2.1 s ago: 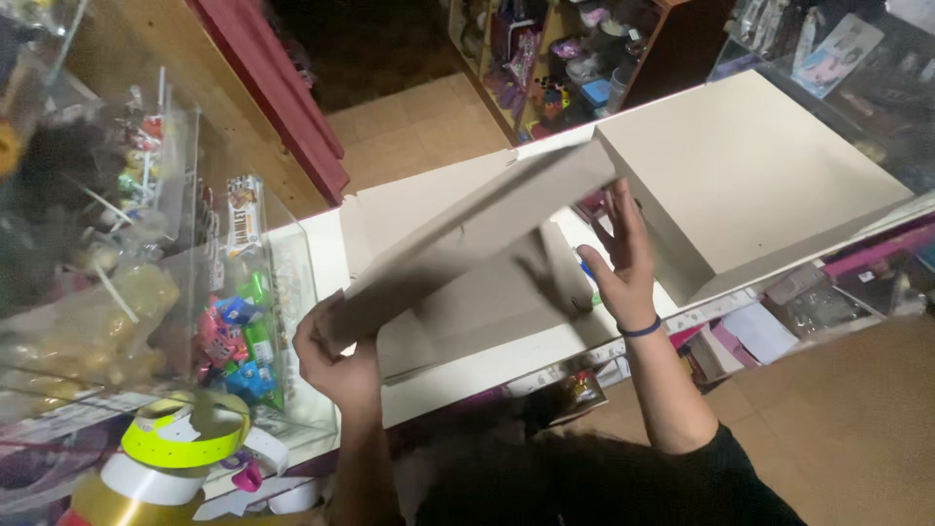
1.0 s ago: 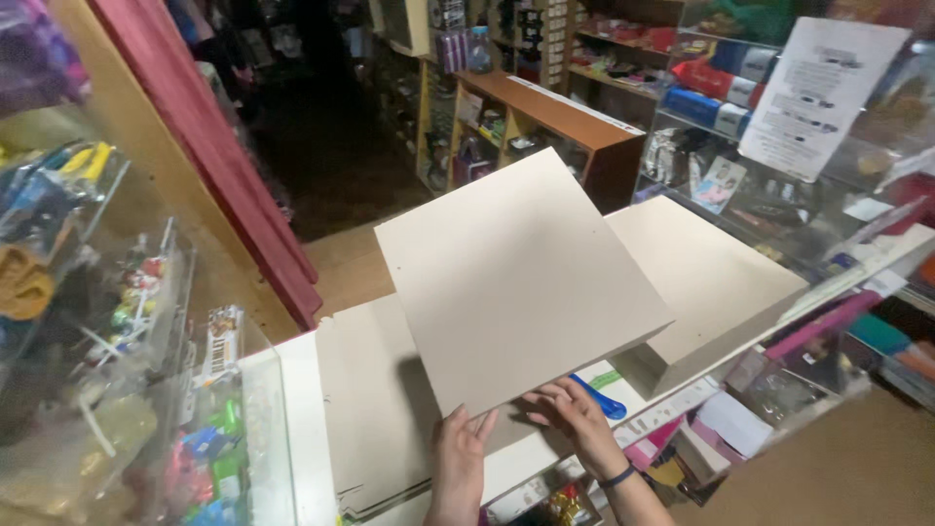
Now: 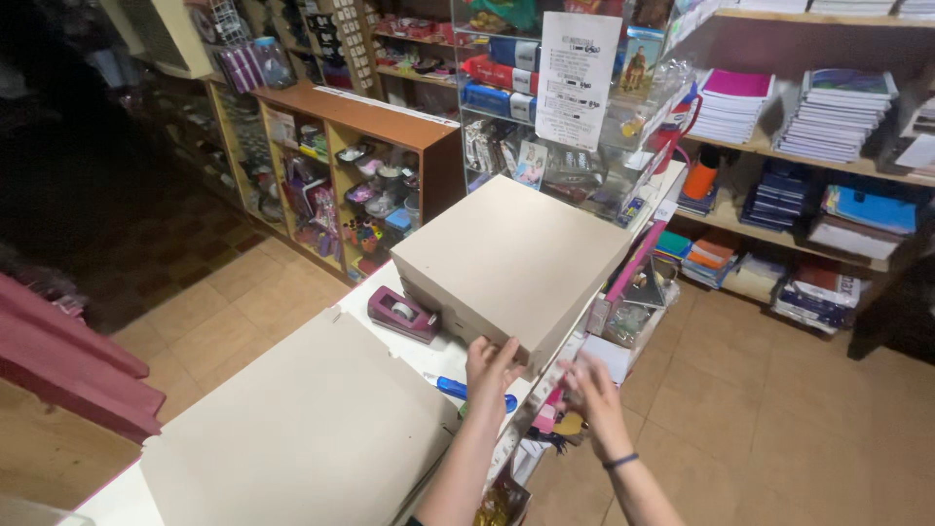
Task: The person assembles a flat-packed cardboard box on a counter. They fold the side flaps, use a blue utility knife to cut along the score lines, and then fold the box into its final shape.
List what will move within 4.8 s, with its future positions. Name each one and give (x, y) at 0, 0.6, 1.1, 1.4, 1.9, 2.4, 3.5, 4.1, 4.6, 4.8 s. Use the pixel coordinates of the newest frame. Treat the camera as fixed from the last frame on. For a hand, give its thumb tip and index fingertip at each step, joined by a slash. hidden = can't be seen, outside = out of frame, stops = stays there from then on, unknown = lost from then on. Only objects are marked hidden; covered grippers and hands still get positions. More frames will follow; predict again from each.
folded cardboard box: (511, 257) (510, 240) (511, 235) (514, 264) stops
left hand: (516, 340)/(493, 337) (510, 319)/(498, 323) (511, 311)/(459, 284) (507, 330)/(461, 284) (459, 436)/(425, 390) (387, 523)/(373, 484) outside/(344, 519) stops
right hand: (577, 371)/(573, 351) (549, 322)/(569, 295) (537, 331)/(557, 302) (531, 336)/(547, 306) (474, 409)/(468, 393) (457, 419)/(443, 412) (429, 426)/(415, 400) (436, 427)/(421, 405) (442, 420)/(421, 398) (443, 421)/(421, 398)

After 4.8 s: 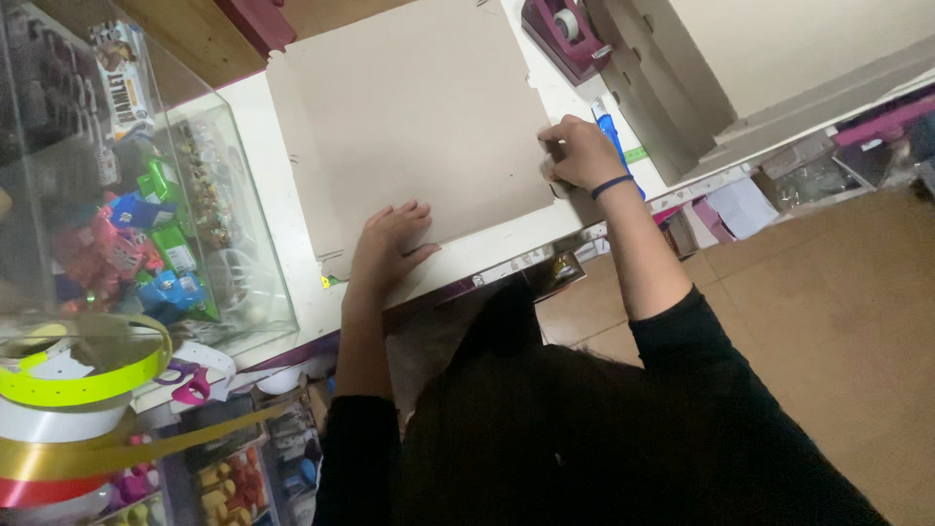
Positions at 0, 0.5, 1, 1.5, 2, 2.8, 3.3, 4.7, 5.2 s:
flat cardboard box sheet with flaps: (409, 129) (412, 130) (406, 133) (404, 126) (403, 125) (388, 115) (396, 132) (391, 135) (412, 132)
left hand: (438, 250)/(433, 218) (439, 250)/(433, 219) (439, 249)/(431, 218) (427, 235)/(427, 217) (423, 224)/(430, 193) (369, 254)/(299, 227) (359, 263)/(344, 232) (357, 246)/(353, 229) (343, 252)/(343, 223)
right hand: (554, 176)/(543, 140) (549, 175)/(544, 142) (555, 161)/(545, 136) (504, 210)/(496, 190) (450, 208)/(441, 195) (462, 216)/(494, 170) (454, 231)/(449, 200) (446, 268)/(438, 262) (508, 245)/(498, 252)

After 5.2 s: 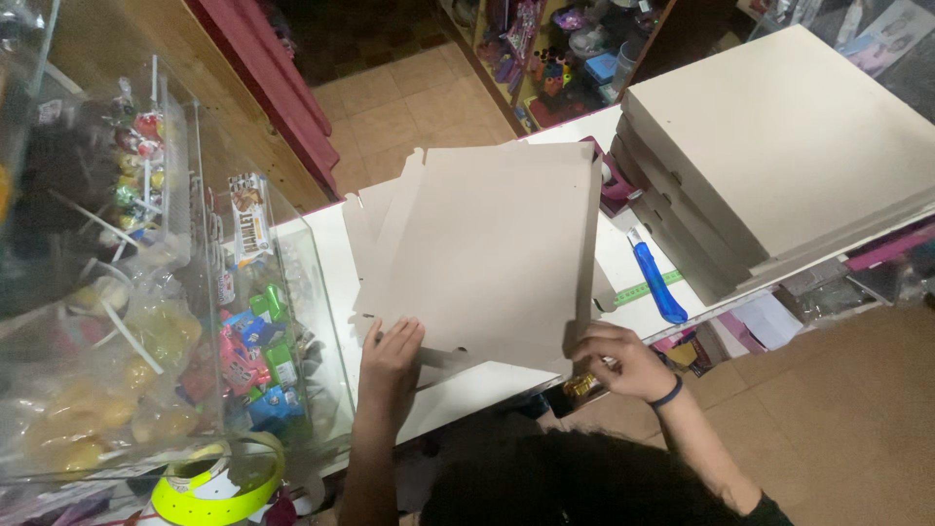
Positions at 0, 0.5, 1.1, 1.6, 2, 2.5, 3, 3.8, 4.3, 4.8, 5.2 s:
flat cardboard box sheet with flaps: (489, 256) (460, 253) (452, 248) (450, 246) (443, 250) (439, 260) (449, 262) (446, 258) (510, 269) (499, 275) (475, 264)
left hand: (420, 359)/(425, 333) (463, 352)/(462, 345) (500, 348)/(470, 306) (492, 376)/(463, 321) (431, 382)/(382, 348) (419, 375)/(374, 356) (418, 379)/(425, 366) (421, 372)/(424, 364) (470, 369)/(472, 353) (475, 368)/(482, 357) (465, 351)/(472, 335)
right hand: (583, 357)/(574, 363) (580, 321)/(570, 311) (500, 361)/(506, 311) (508, 358)/(516, 304) (525, 328)/(555, 285) (511, 340)/(519, 300) (520, 366)/(511, 340) (496, 332)/(510, 324) (593, 265)/(620, 283) (623, 226)/(637, 186) (614, 265)/(605, 218)

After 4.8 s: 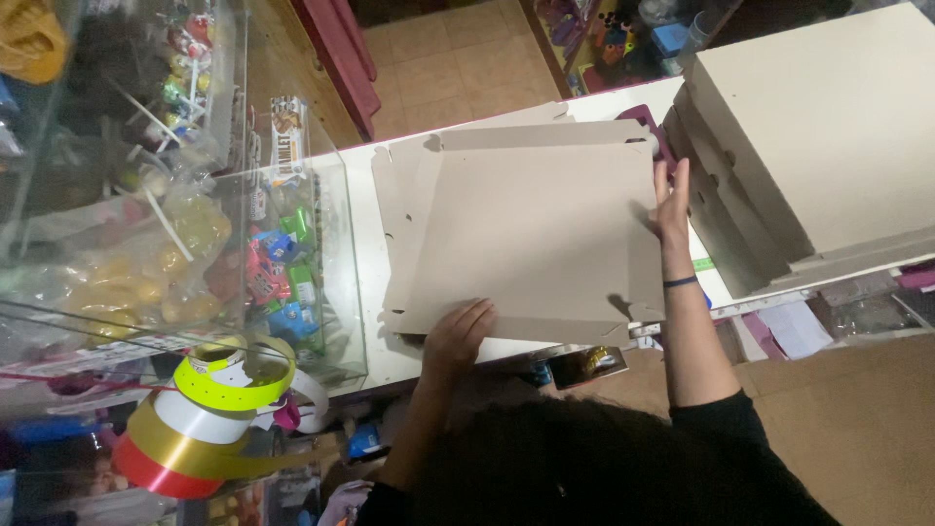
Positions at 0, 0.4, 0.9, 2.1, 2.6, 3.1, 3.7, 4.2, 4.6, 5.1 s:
flat cardboard box sheet with flaps: (526, 231) (504, 216) (504, 215) (500, 210) (499, 216) (493, 216) (496, 219) (499, 232) (479, 212) (472, 205)
blue utility knife: (683, 266) (683, 266) (683, 266) (683, 266) (683, 266) (683, 266) (683, 266) (673, 248) (667, 274) (601, 258)
left hand: (488, 318)/(496, 308) (480, 301)/(490, 287) (519, 290)/(522, 280) (466, 313)/(440, 271) (423, 321)/(394, 300) (433, 324)/(435, 308) (452, 329)/(434, 293) (607, 283)/(614, 273) (565, 274)/(570, 269) (546, 276)/(551, 276)
right hand: (664, 197)/(687, 158) (647, 234)/(646, 186) (561, 313)/(555, 299) (554, 309)/(589, 258) (602, 305)/(604, 283) (577, 309)/(576, 282) (612, 279)/(605, 261) (662, 258)/(684, 234) (662, 281)/(651, 255) (605, 268)/(585, 249)

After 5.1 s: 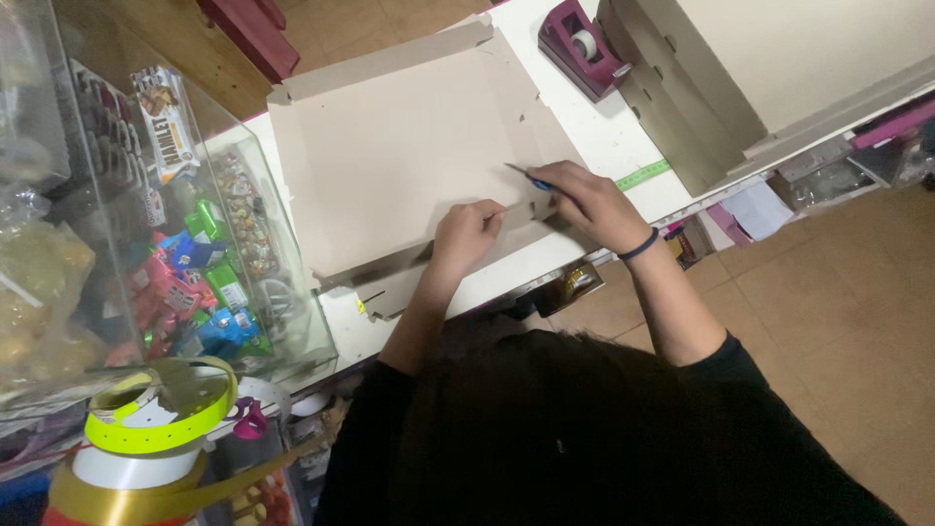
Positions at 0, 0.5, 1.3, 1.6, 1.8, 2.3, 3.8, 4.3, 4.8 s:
flat cardboard box sheet with flaps: (402, 153) (400, 154) (398, 155) (397, 155) (395, 156) (397, 155) (407, 168) (433, 163) (440, 165)
blue utility knife: (549, 186) (549, 224) (550, 227) (549, 226) (548, 224) (552, 220) (512, 210) (544, 219) (555, 211)
left hand: (499, 216)/(504, 213) (497, 218)/(502, 215) (500, 219)/(501, 218) (500, 221)/(498, 220) (501, 221)/(497, 220) (501, 222)/(497, 220) (397, 300)/(391, 303) (530, 261)/(518, 259) (455, 281)/(461, 279)
right hand: (555, 195)/(531, 178) (556, 227)/(539, 214) (544, 233)/(540, 226) (542, 232)/(538, 226) (541, 231)/(538, 224) (543, 225)/(543, 221) (510, 215)/(499, 209) (544, 210)/(532, 205) (553, 208)/(542, 203)

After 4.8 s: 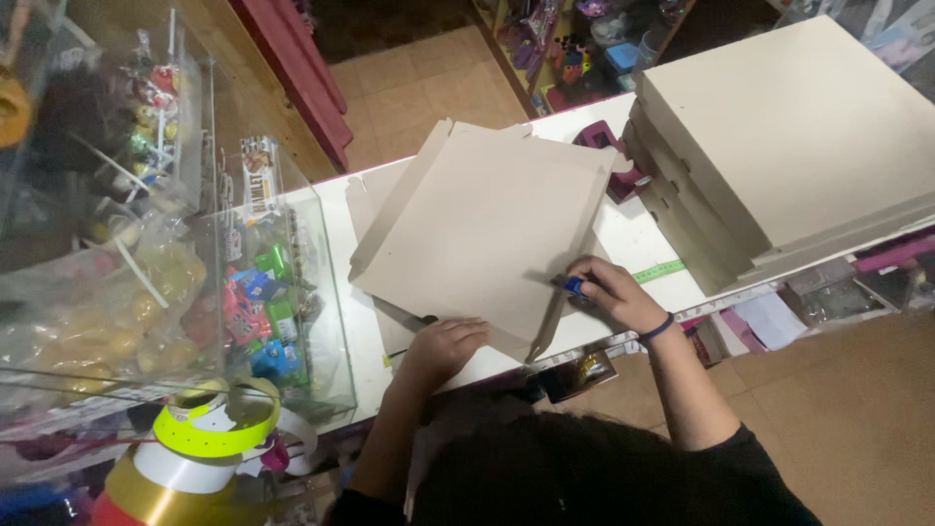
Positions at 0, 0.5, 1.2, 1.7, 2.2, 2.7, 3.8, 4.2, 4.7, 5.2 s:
flat cardboard box sheet with flaps: (482, 237) (440, 247) (431, 233) (431, 234) (430, 234) (429, 234) (431, 237) (432, 241) (446, 254) (471, 230)
blue utility knife: (579, 288) (588, 259) (588, 276) (572, 302) (566, 297) (567, 296) (576, 313) (536, 327) (545, 306) (579, 300)
left hand: (482, 341)/(487, 339) (507, 305)/(518, 293) (496, 294)/(506, 284) (509, 295)/(519, 282) (508, 297)/(521, 287) (513, 296)/(519, 291) (517, 301)/(515, 296) (420, 347)/(419, 332) (409, 365)/(413, 355) (533, 314)/(530, 307)
right hand: (578, 284)/(568, 279) (587, 245)/(577, 240) (581, 281)/(576, 268) (565, 311)/(562, 306) (554, 306)/(549, 299) (554, 305)/(550, 298) (561, 318)/(555, 306) (527, 334)/(516, 323) (546, 310)/(532, 299) (572, 291)/(564, 280)

